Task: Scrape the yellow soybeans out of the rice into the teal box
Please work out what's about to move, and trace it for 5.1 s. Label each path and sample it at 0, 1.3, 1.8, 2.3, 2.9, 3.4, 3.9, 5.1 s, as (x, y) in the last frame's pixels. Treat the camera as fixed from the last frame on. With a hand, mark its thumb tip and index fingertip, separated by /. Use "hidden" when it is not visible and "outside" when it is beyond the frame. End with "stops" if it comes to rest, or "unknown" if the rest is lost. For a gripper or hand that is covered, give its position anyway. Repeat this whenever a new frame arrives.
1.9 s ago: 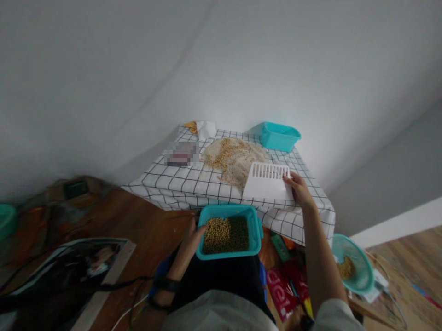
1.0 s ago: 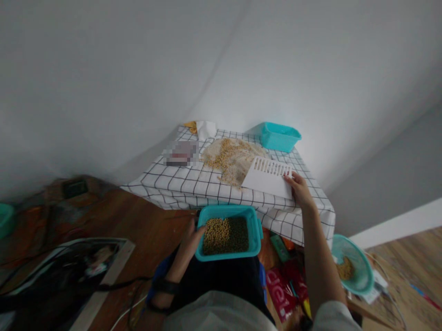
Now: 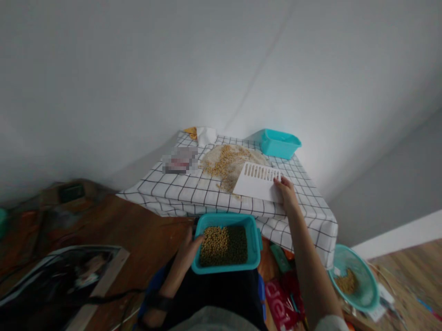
white slotted plastic scraper: (259, 182) (258, 184) (257, 184) (256, 186) (260, 177) (248, 178) (242, 187) (246, 176)
right hand: (275, 180)/(274, 179) (275, 181)/(272, 178) (274, 181)/(272, 180) (272, 182)/(271, 181) (277, 178)/(274, 176) (265, 176)/(265, 175) (259, 181)/(258, 180) (266, 177)/(265, 177)

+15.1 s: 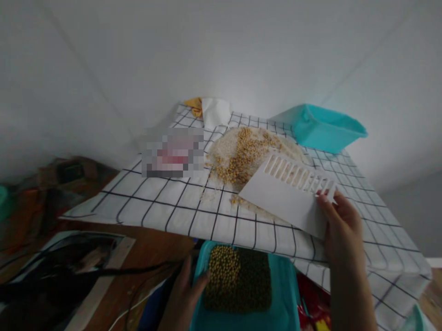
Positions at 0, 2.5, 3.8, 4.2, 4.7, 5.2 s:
white slotted plastic scraper: (290, 193) (301, 187) (297, 190) (298, 194) (297, 196) (294, 195)
teal box with yellow and green beans: (244, 292) (244, 309) stops
left hand: (200, 273)/(203, 266) (149, 207)/(136, 196) (192, 67)/(201, 100) (209, 121)/(199, 133) (198, 116)/(190, 117) unknown
right hand: (319, 195)/(317, 191) (330, 195)/(322, 186) (329, 196)/(323, 185) (329, 197)/(326, 189) (326, 199)/(324, 190) (327, 199)/(322, 190)

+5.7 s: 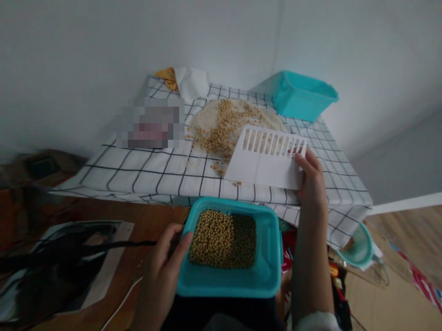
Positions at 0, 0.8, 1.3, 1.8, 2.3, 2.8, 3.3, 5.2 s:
left hand: (192, 234)/(188, 238) (191, 235)/(190, 232) (190, 241)/(187, 236) (181, 244)/(177, 238) (186, 241)/(186, 236) (183, 243)/(182, 240) (183, 243)/(182, 240) (182, 238)/(179, 237)

